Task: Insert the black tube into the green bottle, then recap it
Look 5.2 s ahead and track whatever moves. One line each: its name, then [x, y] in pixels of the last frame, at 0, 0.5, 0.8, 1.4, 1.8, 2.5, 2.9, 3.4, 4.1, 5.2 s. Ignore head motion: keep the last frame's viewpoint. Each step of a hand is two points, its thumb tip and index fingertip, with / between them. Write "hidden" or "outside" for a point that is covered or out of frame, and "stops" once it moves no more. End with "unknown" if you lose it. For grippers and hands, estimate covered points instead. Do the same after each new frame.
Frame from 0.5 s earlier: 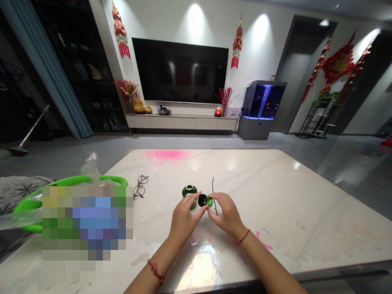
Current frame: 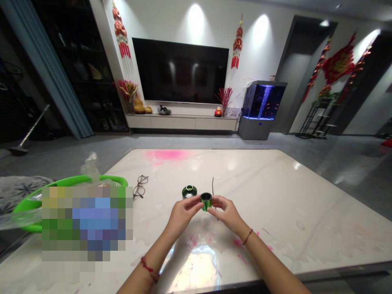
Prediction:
shiny green cap: [206, 202] [205, 202] [206, 202] [226, 194] stops
short translucent white tube: hidden hidden hidden hidden hidden hidden hidden [209, 199] [210, 194] [200, 184]
left hand: [204, 204]/[204, 195] [203, 204]/[202, 194] [206, 205]/[206, 196] [198, 201]/[198, 203] [183, 192]/[187, 198] [192, 205]/[184, 188] [193, 205]/[188, 190] [197, 204]/[189, 193] [195, 206]/[189, 193] [196, 207]/[191, 194]
right hand: [208, 209]/[206, 200] [206, 210]/[204, 201] [204, 211]/[205, 200] [225, 199]/[226, 192] [224, 199]/[227, 189] [211, 205]/[213, 204] [214, 205]/[215, 206] [217, 204]/[217, 204] [212, 187]/[211, 188] [204, 180]/[203, 180]

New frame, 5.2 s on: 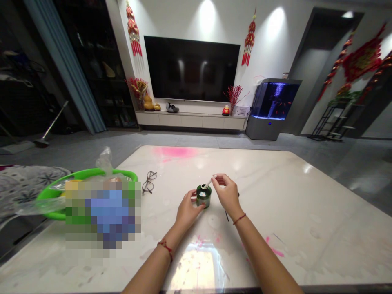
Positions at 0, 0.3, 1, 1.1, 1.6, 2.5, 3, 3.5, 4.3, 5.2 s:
thin black tube: [227, 215] [227, 215] [227, 215] [227, 215] [227, 215] [227, 215] [227, 215] [221, 200] [215, 190] [219, 170]
right hand: [214, 179]/[213, 178] [210, 184]/[210, 184] [208, 185]/[207, 186] [208, 186]/[206, 187] [207, 187]/[206, 188] [211, 185]/[209, 183] [225, 197]/[225, 197] [226, 209]/[225, 205] [219, 199]/[220, 202] [214, 185]/[213, 187]

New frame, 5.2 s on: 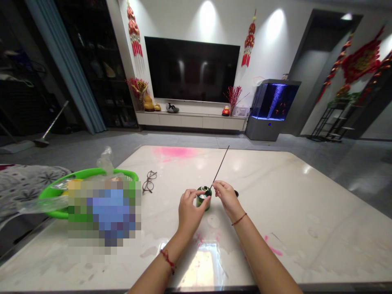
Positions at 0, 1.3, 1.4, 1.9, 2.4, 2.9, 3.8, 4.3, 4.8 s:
thin black tube: [218, 170] [234, 188] [234, 187] [226, 178] [239, 172] [224, 175] [214, 179] stops
left hand: [207, 197]/[205, 193] [206, 201]/[208, 200] [206, 200]/[207, 199] [202, 196]/[202, 195] [197, 195]/[193, 187] [200, 197]/[197, 190] [199, 197]/[198, 191] [201, 197]/[199, 192] [200, 197]/[199, 195]
right hand: [213, 185]/[213, 186] [233, 175]/[231, 176] [232, 176]/[231, 177] [228, 177]/[226, 176] [239, 172]/[239, 172] [220, 177]/[219, 178] [210, 186]/[208, 186] [206, 201]/[208, 189] [201, 208]/[206, 194]

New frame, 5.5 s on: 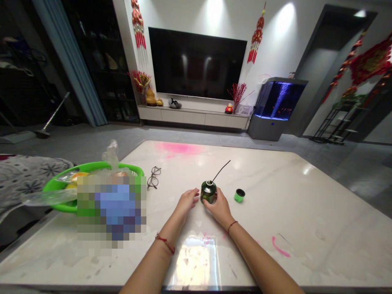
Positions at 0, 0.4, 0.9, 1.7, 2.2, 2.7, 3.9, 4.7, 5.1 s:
dark green glass bottle: [208, 192] [207, 190] [205, 189] [206, 177] [205, 171] [203, 168] stops
thin black tube: [219, 172] [217, 171] [217, 169] [217, 159] [214, 155] [212, 152] [208, 147] stops
left hand: [199, 188]/[200, 191] [190, 184]/[193, 185] [179, 188]/[186, 190] [180, 187]/[185, 192] [182, 188]/[189, 188] [185, 189]/[188, 190] [185, 189]/[188, 189] stops
right hand: [205, 200]/[210, 188] [205, 198]/[208, 187] [201, 197]/[208, 186] [202, 183]/[208, 177] [200, 177]/[206, 173] [199, 173]/[205, 168] [197, 170]/[204, 166] stops

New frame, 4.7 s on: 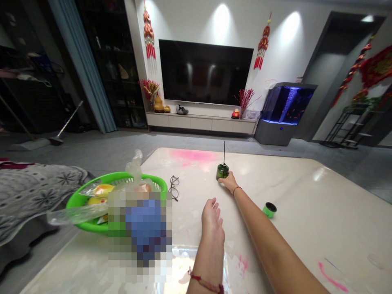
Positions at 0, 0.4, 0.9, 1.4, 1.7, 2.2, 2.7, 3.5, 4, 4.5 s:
right hand: [218, 179]/[225, 173] [216, 177]/[225, 173] [218, 179]/[226, 172] [217, 177]/[227, 171] [218, 177]/[227, 171] [220, 177]/[228, 170] [219, 176]/[230, 169] [218, 176]/[231, 168] [220, 177]/[228, 171] [219, 177]/[227, 171]

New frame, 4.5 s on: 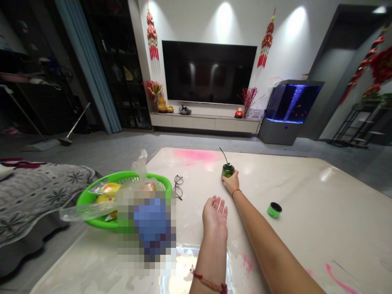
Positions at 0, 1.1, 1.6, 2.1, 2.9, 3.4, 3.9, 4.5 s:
thin black tube: [225, 156] hidden [225, 157] [228, 158] [232, 157] stops

